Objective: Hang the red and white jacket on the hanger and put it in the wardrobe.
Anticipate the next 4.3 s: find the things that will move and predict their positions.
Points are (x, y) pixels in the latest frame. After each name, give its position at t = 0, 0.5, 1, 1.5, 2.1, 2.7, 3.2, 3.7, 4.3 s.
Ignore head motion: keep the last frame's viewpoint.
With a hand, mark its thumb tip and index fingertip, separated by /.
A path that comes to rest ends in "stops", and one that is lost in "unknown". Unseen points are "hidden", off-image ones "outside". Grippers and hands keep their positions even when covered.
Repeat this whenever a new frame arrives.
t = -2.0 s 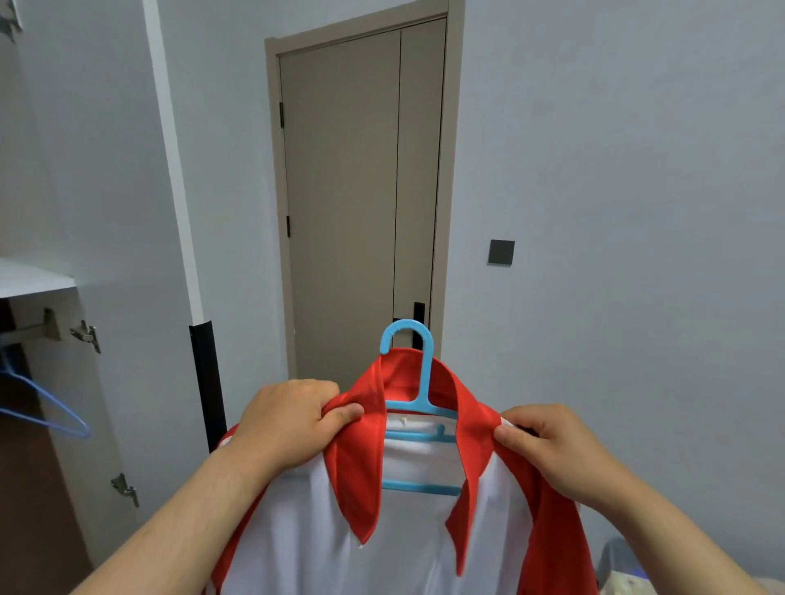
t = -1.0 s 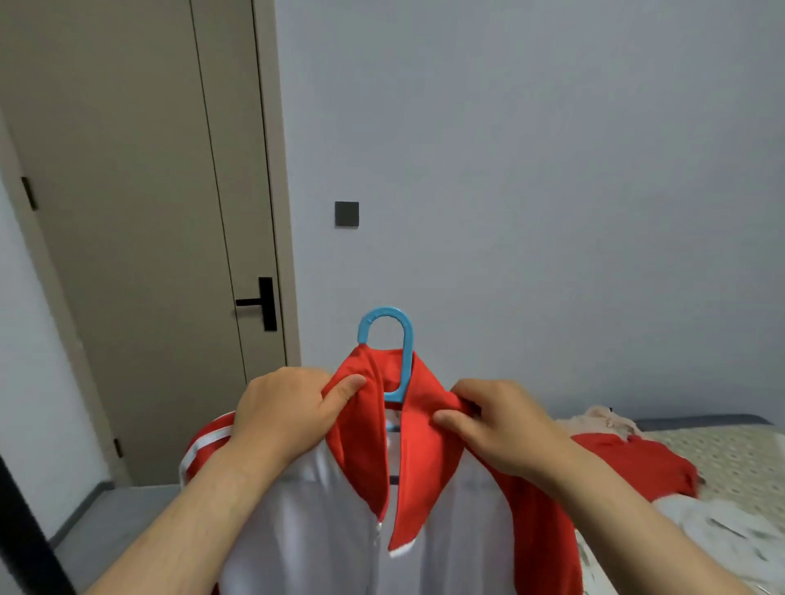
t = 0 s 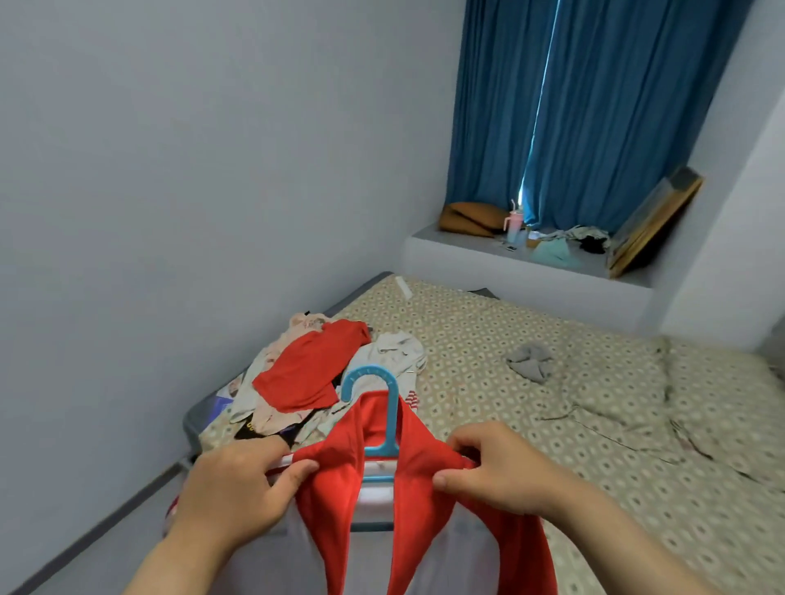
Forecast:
red and white jacket: (374, 534) (504, 478) (494, 432) (494, 460) (499, 466) (492, 469) (483, 482) stops
light blue plastic hanger: (388, 444) (508, 412) (517, 393) (511, 431) (523, 398) (518, 405) stops
left hand: (314, 452)/(270, 481) (459, 408)/(429, 409) (478, 382)/(466, 386) (482, 419)/(474, 423) (502, 383)/(490, 386) (486, 440)/(485, 427) (464, 493)/(461, 473) (450, 540)/(448, 533) (459, 563)/(449, 516)
right hand: (436, 478)/(456, 473) (551, 434)/(584, 454) (545, 401)/(563, 423) (532, 439)/(542, 454) (543, 407)/(549, 419) (508, 462)/(515, 451) (487, 523)/(479, 520) (466, 563)/(468, 557) (469, 565)/(472, 558)

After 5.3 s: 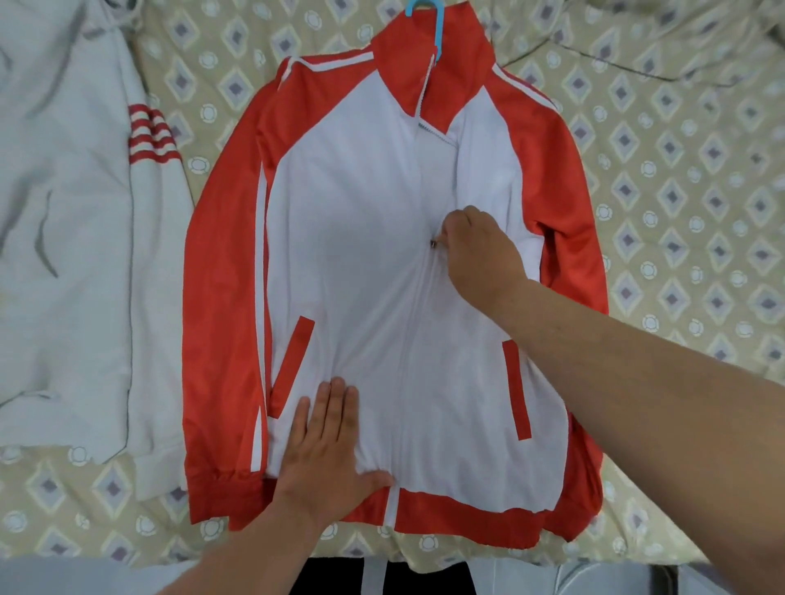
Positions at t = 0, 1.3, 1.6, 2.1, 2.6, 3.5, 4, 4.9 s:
red and white jacket: (399, 288) (421, 255) (424, 240) (419, 232) (422, 237) hidden hidden hidden
light blue plastic hanger: (438, 37) (438, 37) (438, 37) (438, 37) (454, 55) hidden hidden hidden
left hand: (395, 477)/(348, 394) (423, 225)/(380, 145) (421, 226)/(376, 158) stops
right hand: (459, 238)/(454, 239) (447, 138)/(448, 139) (462, 33)/(466, 43) (481, 55)/(491, 80) (492, 84)/(515, 111) unknown

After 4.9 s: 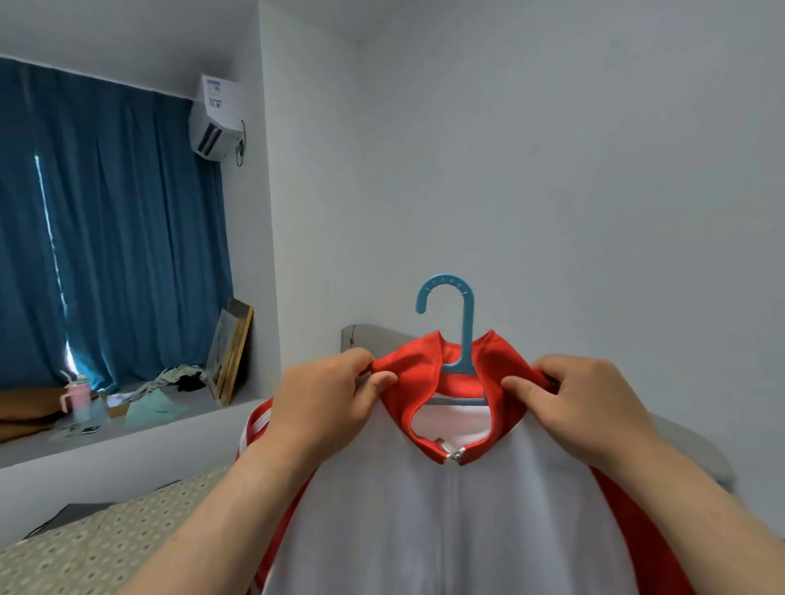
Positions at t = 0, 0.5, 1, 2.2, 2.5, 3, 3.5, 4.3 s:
red and white jacket: (448, 509) (525, 507) outside hidden hidden hidden hidden hidden
light blue plastic hanger: (464, 362) (528, 350) (768, 479) hidden hidden hidden hidden hidden
left hand: (396, 372)/(363, 385) (461, 355)/(438, 364) (640, 437)/(626, 435) unknown
right hand: (504, 377)/(535, 402) (585, 366)/(629, 397) outside unknown

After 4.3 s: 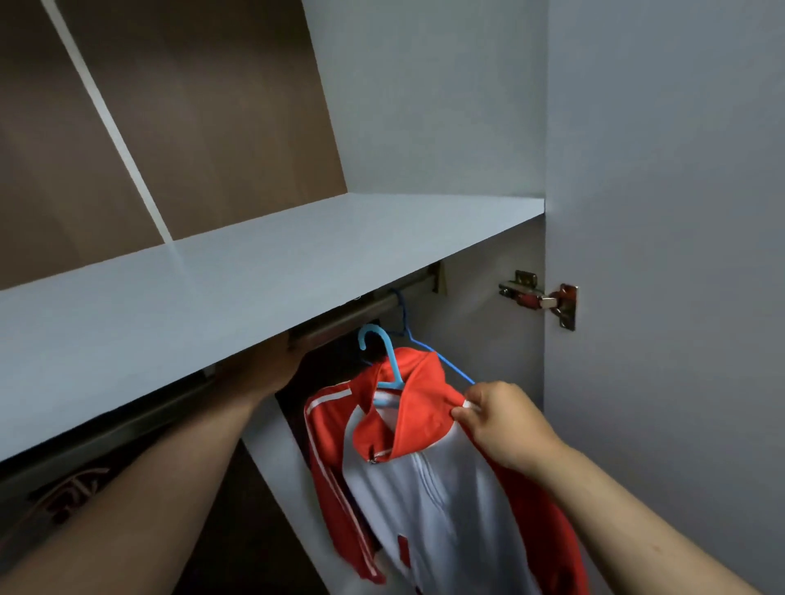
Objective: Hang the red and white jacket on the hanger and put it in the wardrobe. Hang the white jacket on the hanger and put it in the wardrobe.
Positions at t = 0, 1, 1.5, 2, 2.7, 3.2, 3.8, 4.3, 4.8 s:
red and white jacket: (435, 491) (387, 480) (373, 459) (385, 431) (474, 564) hidden hidden hidden hidden
light blue plastic hanger: (395, 378) (364, 346) (362, 346) (362, 346) hidden hidden hidden hidden hidden
right hand: (452, 406)/(480, 423) (405, 382)/(415, 393) (422, 425)/(432, 434) (498, 481)/(502, 476) outside unknown

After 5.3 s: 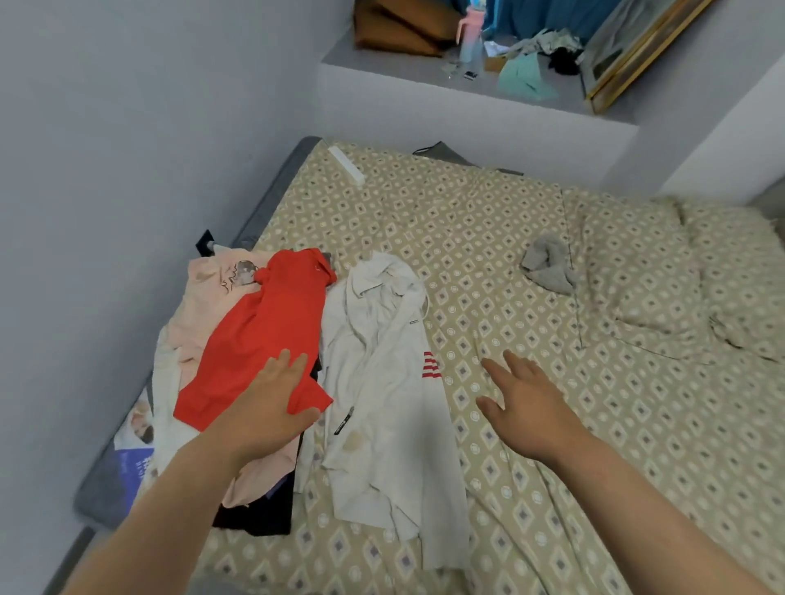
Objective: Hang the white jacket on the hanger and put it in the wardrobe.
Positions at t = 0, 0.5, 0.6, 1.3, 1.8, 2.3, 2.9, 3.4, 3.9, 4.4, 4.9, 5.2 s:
white jacket with red sleeve stripes: (386, 399) (386, 399) (386, 399) (386, 399) (383, 339) (381, 340) (388, 333) (395, 342) (431, 380) outside hidden hidden
left hand: (318, 405)/(302, 346) (345, 380)/(332, 340) (352, 375)/(339, 338) (374, 363)/(354, 345) (371, 317)/(353, 316) (366, 313)/(357, 314) (367, 300)/(373, 299) (360, 274)/(376, 284) (397, 265)/(420, 253) unknown
right hand: (479, 393)/(486, 352) (456, 382)/(466, 352) (452, 377)/(460, 350) (408, 346)/(407, 337) (400, 307)/(418, 307) (407, 308)/(415, 314) (417, 301)/(412, 296) (453, 271)/(443, 285) (568, 271)/(509, 277) unknown

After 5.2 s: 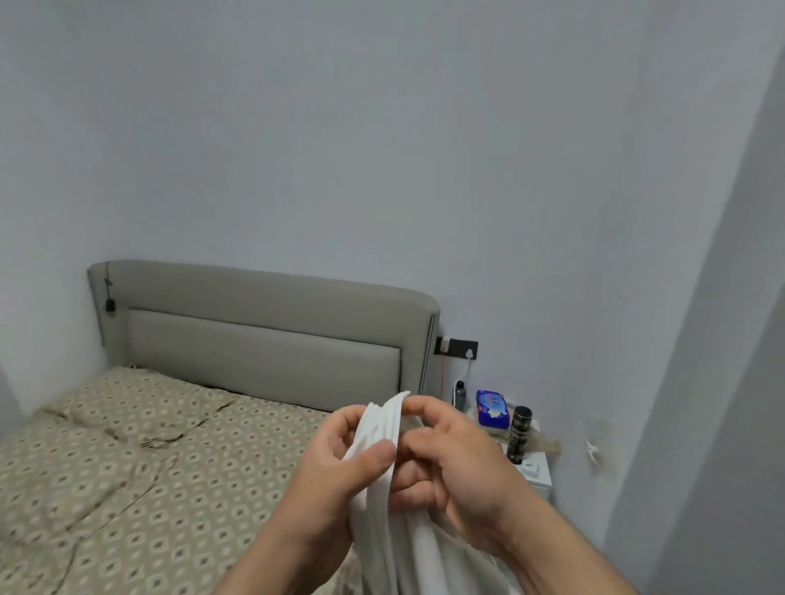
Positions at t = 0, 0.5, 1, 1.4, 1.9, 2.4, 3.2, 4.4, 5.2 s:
white jacket with red sleeve stripes: (411, 528) (455, 448) (536, 468) (707, 487) outside outside outside outside outside
left hand: (411, 469)/(391, 422) (434, 415)/(470, 395) (523, 412)/(555, 413) (715, 429)/(727, 421) outside outside outside outside outside
right hand: (403, 450)/(373, 427) (473, 445)/(460, 409) (562, 466)/(557, 445) (761, 442)/(737, 443) outside outside unknown

